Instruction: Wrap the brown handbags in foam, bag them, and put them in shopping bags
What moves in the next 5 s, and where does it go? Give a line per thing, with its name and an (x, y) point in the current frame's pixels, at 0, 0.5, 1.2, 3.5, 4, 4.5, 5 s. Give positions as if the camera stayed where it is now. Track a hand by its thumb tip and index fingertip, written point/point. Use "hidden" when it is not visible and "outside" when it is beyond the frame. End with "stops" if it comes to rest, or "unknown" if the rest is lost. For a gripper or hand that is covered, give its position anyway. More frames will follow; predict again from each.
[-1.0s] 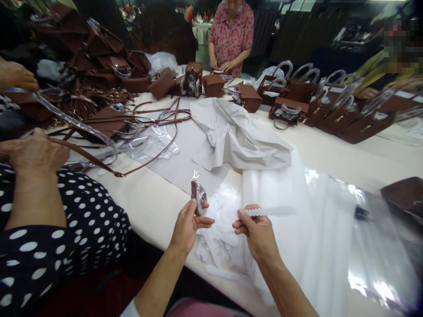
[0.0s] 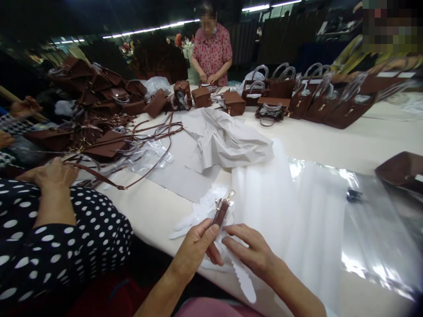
coiled brown strap in clear plastic: (221, 216) (267, 211) (266, 215) hidden hidden (255, 216) (256, 215)
white foam tie strip: (241, 273) (274, 231) (270, 219) hidden hidden (262, 227) (259, 216)
left hand: (219, 227)/(226, 226) (268, 228)/(268, 225) (262, 221)/(261, 213) unknown
right hand: (233, 249)/(223, 246) (283, 241)/(271, 231) (273, 224)/(269, 224) unknown

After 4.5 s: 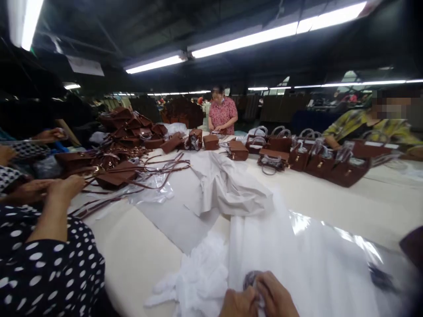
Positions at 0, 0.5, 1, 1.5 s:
coiled brown strap in clear plastic: (253, 284) (255, 282) (262, 283) (260, 279)
white foam tie strip: (260, 304) (257, 286) (261, 286) (261, 286)
left hand: (263, 292)/(261, 282) (258, 302)/(266, 305) (263, 314)/(269, 306) (261, 303)/(268, 293)
right hand: (257, 279)/(253, 285) (256, 271)/(254, 277) (262, 282)/(262, 291) (262, 267)/(258, 273)

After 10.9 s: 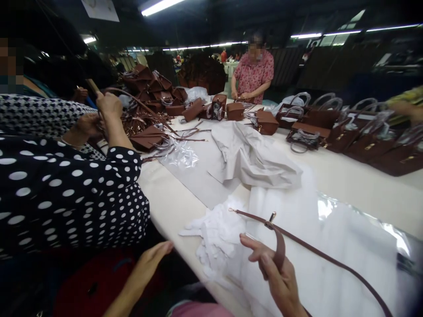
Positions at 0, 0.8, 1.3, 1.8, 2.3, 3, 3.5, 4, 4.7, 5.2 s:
long brown strap with gold clasps: (360, 277) (367, 290) (366, 297) outside outside outside outside outside outside outside
clear plastic strap sleeve: hidden (217, 278) (219, 252) (235, 264) (239, 271) (253, 262) (268, 276) (254, 271) (238, 264) (232, 262)
left hand: (173, 242)/(176, 244) (206, 264)/(204, 266) (220, 228)/(221, 229) (232, 269)/(232, 276) (240, 278)/(240, 277) (262, 274)/(256, 270) unknown
right hand: (263, 255)/(251, 261) (277, 264)/(264, 270) (270, 254)/(257, 260) (256, 244)/(240, 250) (261, 254)/(259, 242) (261, 260)/(267, 275) (264, 262)/(268, 271) (311, 261)/(290, 256) (314, 279)/(291, 259) (286, 261)/(271, 260)

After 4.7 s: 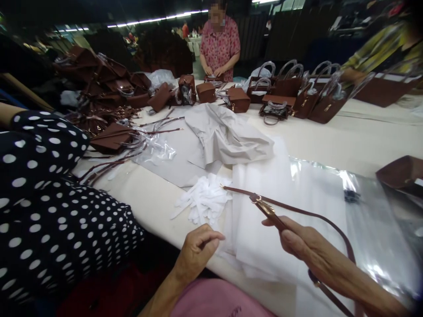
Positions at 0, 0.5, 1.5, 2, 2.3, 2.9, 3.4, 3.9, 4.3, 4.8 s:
long brown strap with gold clasps: (349, 248) (347, 254) (339, 251) (337, 248) (340, 249) (342, 244) (342, 245) (344, 249) stops
clear plastic strap sleeve: (220, 241) (214, 241) (215, 238) (209, 239) (205, 244) (218, 246) (214, 242) (216, 247) (209, 247) (208, 252)
left hand: (218, 241)/(225, 241) (215, 237)/(210, 249) (211, 242)/(217, 234) (208, 234)/(213, 237) (221, 252)/(216, 234) (217, 242)/(221, 245) (213, 244)/(219, 241) (217, 240)/(218, 249) (219, 252)/(216, 241) (218, 265)/(218, 253)
right hand: (282, 234)/(265, 222) (258, 226)/(248, 228) (234, 236)/(246, 242) (243, 244)/(245, 247) (253, 243)/(258, 255) (255, 245)/(267, 254) (245, 235)/(248, 251) (245, 243)/(256, 253) (243, 242)/(257, 254) (238, 251)/(249, 257)

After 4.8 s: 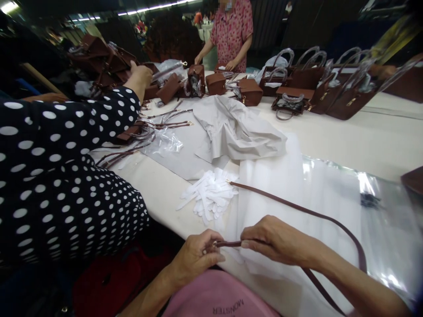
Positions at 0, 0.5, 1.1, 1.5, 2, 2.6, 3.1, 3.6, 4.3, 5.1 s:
long brown strap with gold clasps: (362, 257) (357, 251) (352, 250) (332, 231) (343, 224) (333, 222) (318, 223) (311, 221) (308, 217) (304, 217)
clear plastic strap sleeve: (213, 245) (213, 246) (220, 253) (200, 264) (219, 251) (216, 241) (219, 252) (218, 249) (216, 245) (215, 242)
left hand: (223, 258)/(222, 247) (222, 249)/(226, 229) (231, 260)/(230, 219) (203, 274)/(212, 246) (220, 265)/(221, 259) (221, 259)/(222, 245) (229, 266)/(228, 242) (229, 255)/(229, 238) (227, 252)/(227, 231) (220, 250)/(213, 253)
right hand: (244, 246)/(255, 254) (224, 252)/(224, 245) (239, 255)/(242, 264) (236, 247)/(244, 257) (225, 262)/(224, 260) (233, 244)/(237, 247) (225, 254)/(227, 257) (231, 251)/(232, 255) (249, 250)/(246, 250) (245, 236)/(250, 251)

